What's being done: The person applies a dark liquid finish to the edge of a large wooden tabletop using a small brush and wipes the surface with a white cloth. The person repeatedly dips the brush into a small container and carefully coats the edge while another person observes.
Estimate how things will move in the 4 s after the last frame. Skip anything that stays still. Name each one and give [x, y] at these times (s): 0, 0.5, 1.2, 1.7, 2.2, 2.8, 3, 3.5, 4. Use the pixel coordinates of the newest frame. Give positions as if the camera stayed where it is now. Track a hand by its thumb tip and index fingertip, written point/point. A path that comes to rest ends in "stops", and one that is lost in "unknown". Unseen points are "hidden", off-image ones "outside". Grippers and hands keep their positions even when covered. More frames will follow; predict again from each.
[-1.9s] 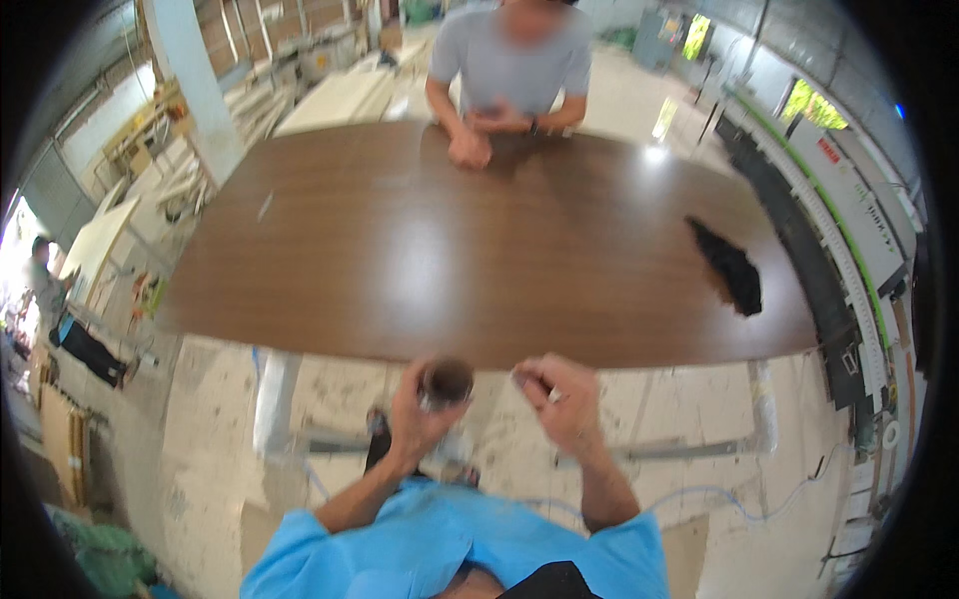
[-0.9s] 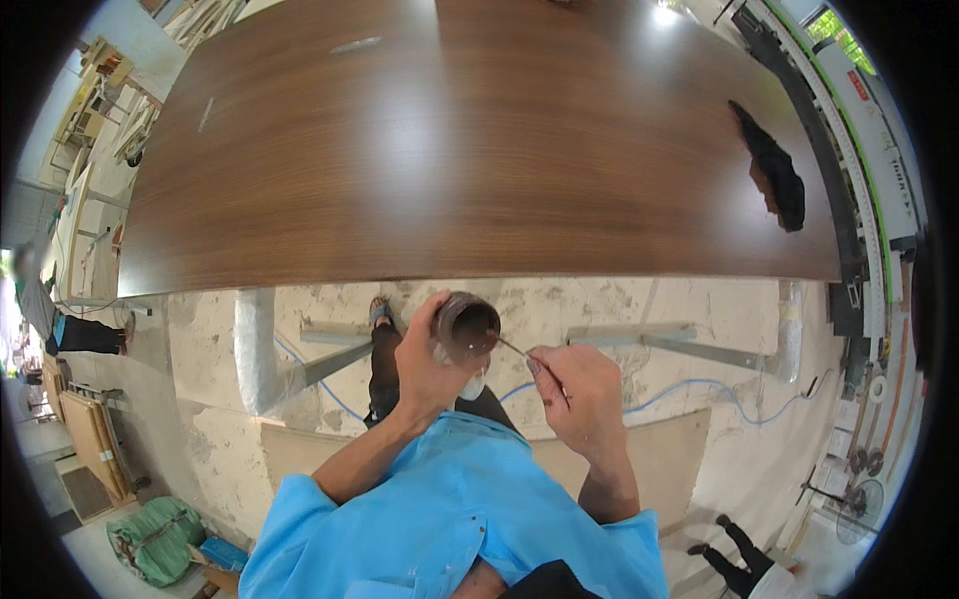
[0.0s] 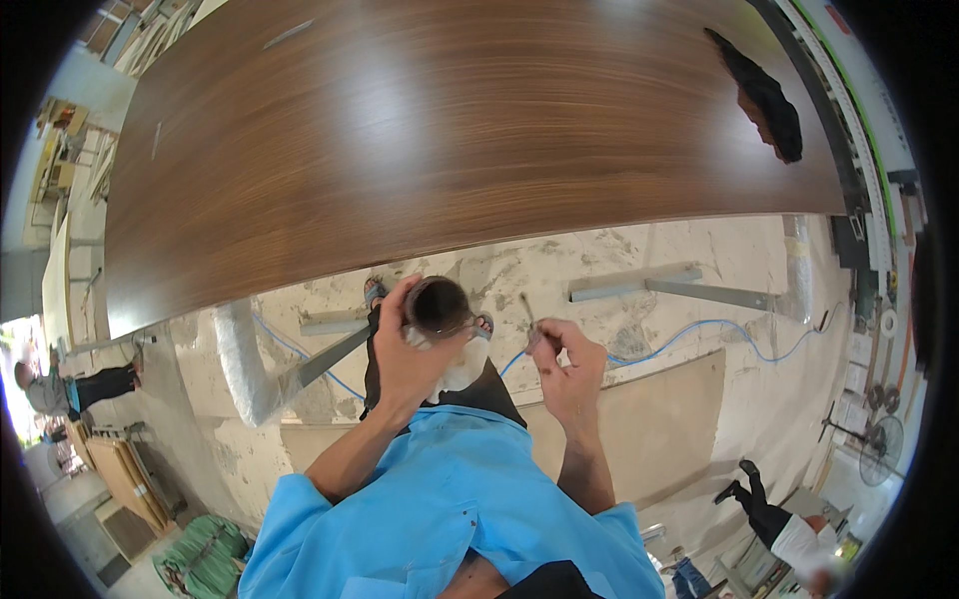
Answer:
small jar of dark stain: [436, 310] [417, 326] [417, 330] [394, 331] [372, 332] [352, 335] [341, 338] stops
small thin brush: [530, 317] [557, 257] [554, 255] [522, 261] [449, 278] [453, 275] [394, 290] [408, 288] [411, 287]
white cloth: [463, 364] [441, 382] [454, 372] [431, 371] [408, 368] [388, 367] stops
left hand: [464, 330]/[416, 275] [446, 344]/[401, 294] [447, 348]/[401, 299] unknown
right hand: [535, 329]/[538, 324] [557, 276]/[557, 271] [541, 275]/[543, 270] [510, 280]/[511, 277] [453, 292]/[455, 290] [436, 298]/[440, 298] [405, 308]/[409, 304] [405, 308]/[408, 305] [413, 304]/[415, 301]

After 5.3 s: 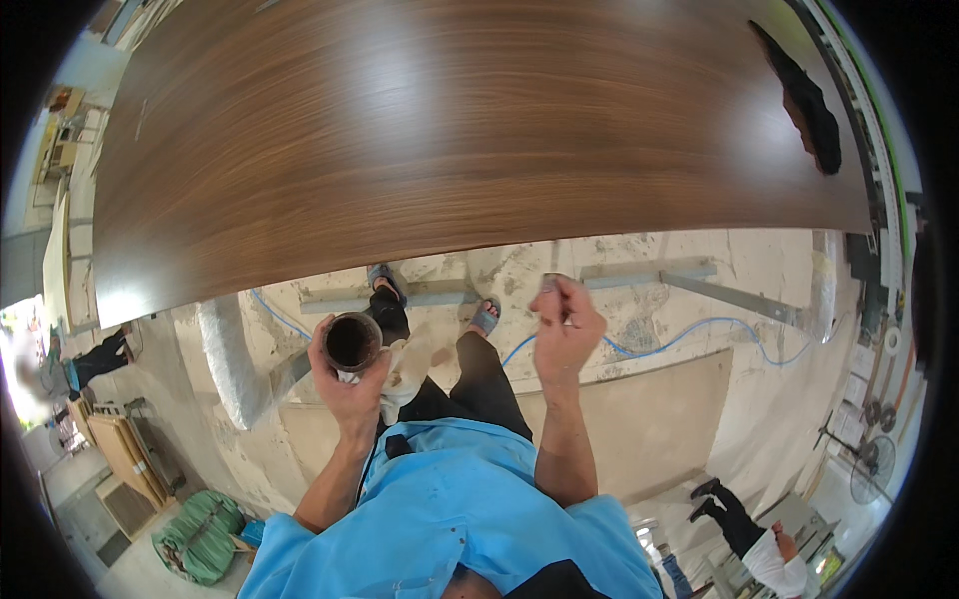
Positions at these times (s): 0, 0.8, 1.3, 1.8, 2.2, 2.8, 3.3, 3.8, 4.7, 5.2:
small jar of dark stain: [352, 343] [364, 340] [339, 344] [321, 347] [316, 350] [418, 351] [371, 370] [328, 415] [282, 379] [236, 314]
small thin brush: [554, 265] [624, 252] [469, 271] [410, 288] [381, 314] hidden hidden hidden hidden hidden
white cloth: [402, 374] [421, 371] [385, 371] [365, 369] [368, 365] [494, 357] [563, 155] [292, 249] [255, 301] [297, 355]
left hand: [386, 354]/[329, 318] [397, 351]/[341, 312] [373, 355]/[312, 321] [357, 354]/[295, 324] [351, 358]/[290, 327] [454, 371]/[390, 312] [413, 389]/[339, 338] [377, 432]/[290, 375] [324, 387]/[250, 349] [270, 333]/[223, 295]
right hand: [550, 284]/[546, 281] [609, 273]/[602, 269] [447, 295]/[450, 293] [402, 311]/[407, 309] [391, 325]/[385, 304] [525, 347]/[532, 316] [549, 224]/[555, 180] [330, 306]/[311, 282] [307, 328]/[279, 298] [287, 320]/[288, 272]

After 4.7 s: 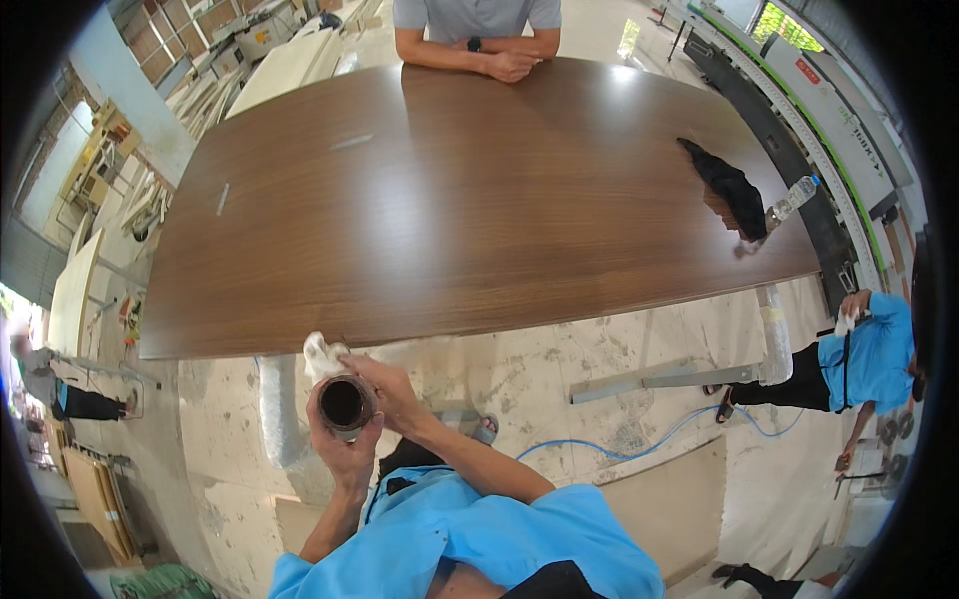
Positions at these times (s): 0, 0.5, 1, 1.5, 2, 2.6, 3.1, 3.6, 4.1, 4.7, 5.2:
small jar of dark stain: [346, 404] [313, 360] [330, 358] [346, 381] [358, 385] [355, 389] [350, 394] [340, 399] [333, 398] [361, 393] [384, 384]
small thin brush: hidden hidden [377, 364] [521, 343] [521, 350] [509, 349] [458, 356] [424, 364] [423, 363] [491, 351] [565, 340]
white cloth: [325, 356] [352, 399] [358, 409] [371, 431] [387, 428] [386, 430] [383, 434] [375, 435] [371, 435] [398, 431] [409, 428]
left hand: [377, 413]/[325, 381] [339, 376]/[303, 346] [356, 377]/[322, 340] [368, 399]/[333, 359] [382, 406]/[343, 359] [382, 410]/[342, 363] [375, 414]/[336, 368] [366, 416]/[323, 375] [360, 414]/[317, 376] [388, 411]/[346, 368] [411, 405]/[369, 356]
right hand: [360, 383]/[345, 358] [350, 371]/[350, 344] [393, 357]/[382, 342] [518, 350]/[518, 346] [519, 363]/[519, 359] [502, 363]/[503, 359] [462, 367]/[462, 365] [433, 377]/[432, 375] [424, 379]/[426, 374] [501, 364]/[501, 362] [561, 351]/[559, 352]

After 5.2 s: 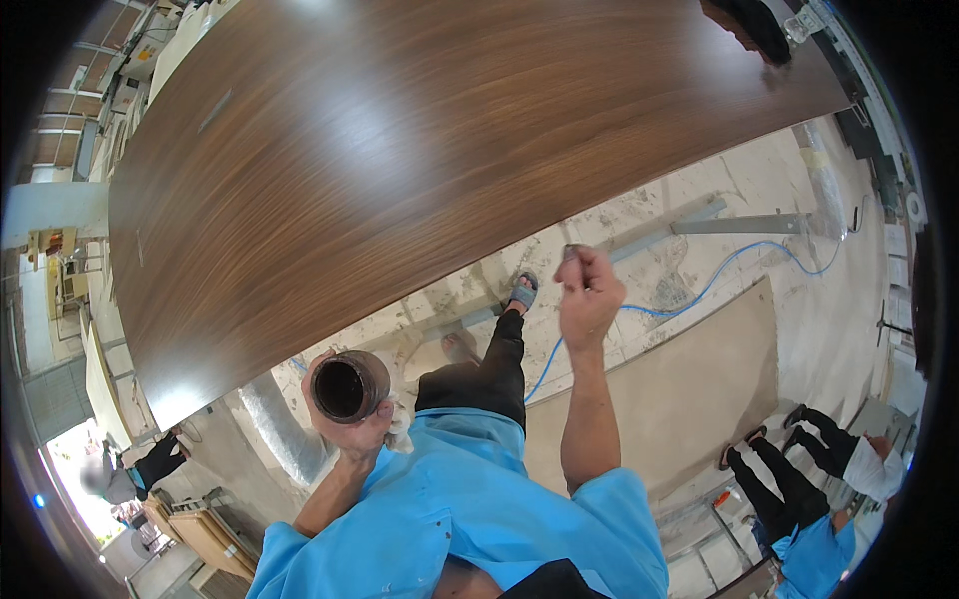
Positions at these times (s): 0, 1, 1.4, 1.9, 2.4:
small jar of dark stain: [349, 386] [371, 374] [344, 401] [336, 414] [325, 427]
small thin brush: [566, 240] [527, 265] [479, 286] [501, 271] [406, 317]
white cloth: [397, 427] [417, 419] [389, 441] [381, 451] [369, 459]
left hand: [387, 401]/[322, 357] [417, 395]/[340, 338] [385, 416]/[315, 369] [373, 424]/[309, 386] [362, 436]/[298, 403]
right hand: [565, 256]/[562, 257] [530, 282]/[529, 283] [480, 306]/[481, 307] [490, 297]/[491, 303] [406, 332]/[410, 332]

